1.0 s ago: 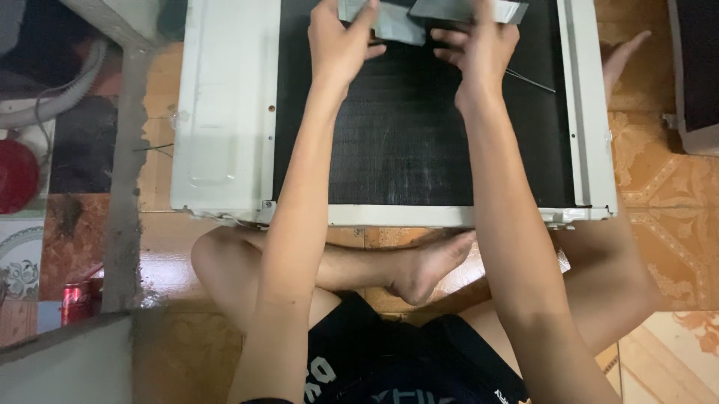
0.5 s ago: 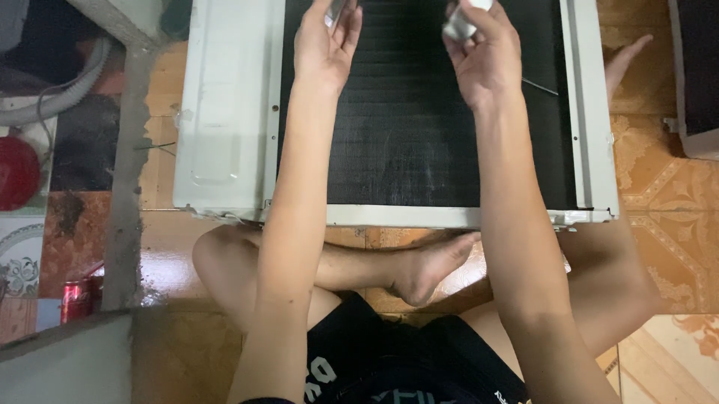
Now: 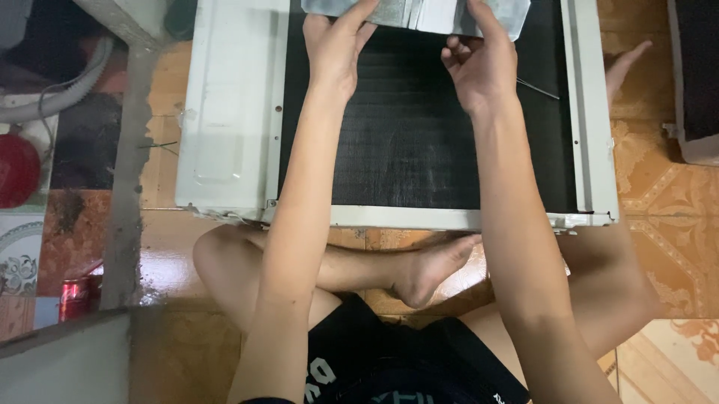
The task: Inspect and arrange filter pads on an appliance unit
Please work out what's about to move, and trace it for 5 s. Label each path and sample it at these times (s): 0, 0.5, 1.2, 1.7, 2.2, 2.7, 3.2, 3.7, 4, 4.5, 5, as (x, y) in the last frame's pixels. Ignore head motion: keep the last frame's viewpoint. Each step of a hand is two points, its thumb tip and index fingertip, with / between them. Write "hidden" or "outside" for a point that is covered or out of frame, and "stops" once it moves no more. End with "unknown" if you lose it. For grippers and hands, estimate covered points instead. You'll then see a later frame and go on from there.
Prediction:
grey rectangular pad: (354, 8) (357, 6) (372, 9) (370, 9) (370, 9) (369, 7) (351, 1) (352, 0) outside outside outside
left hand: (369, 5)/outside (368, 2)/outside outside outside outside outside (368, 2)/outside (372, 3)/outside (374, 6)/outside (369, 7)/outside (390, 5)/outside
right hand: (480, 11)/(463, 11) (479, 7)/(462, 8) (463, 10)/(456, 7) (463, 9)/(455, 8) (459, 7)/(450, 10) (456, 10)/(448, 9) (459, 8)/(448, 9) (460, 7)/(450, 7) (461, 6)/(450, 7) (454, 10)/(442, 7) (478, 1)/(455, 9)

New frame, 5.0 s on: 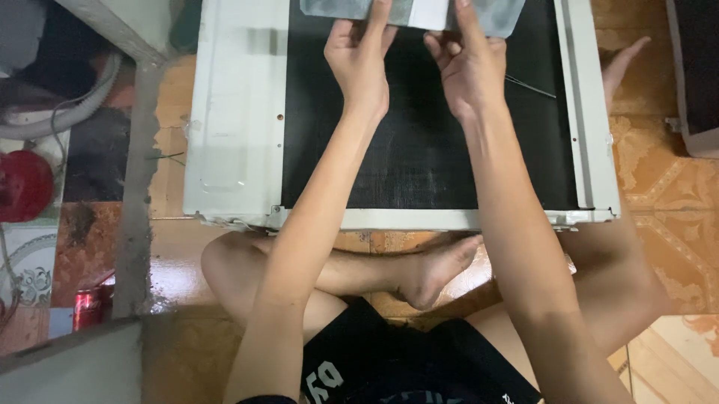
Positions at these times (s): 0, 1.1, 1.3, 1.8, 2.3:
grey rectangular pad: (354, 8) outside (261, 3) (274, 42) outside
grey rectangular pad with white end: (466, 15) outside outside (363, 49) (371, 95)
left hand: (381, 17)/(381, 8) outside outside (262, 1)/outside outside

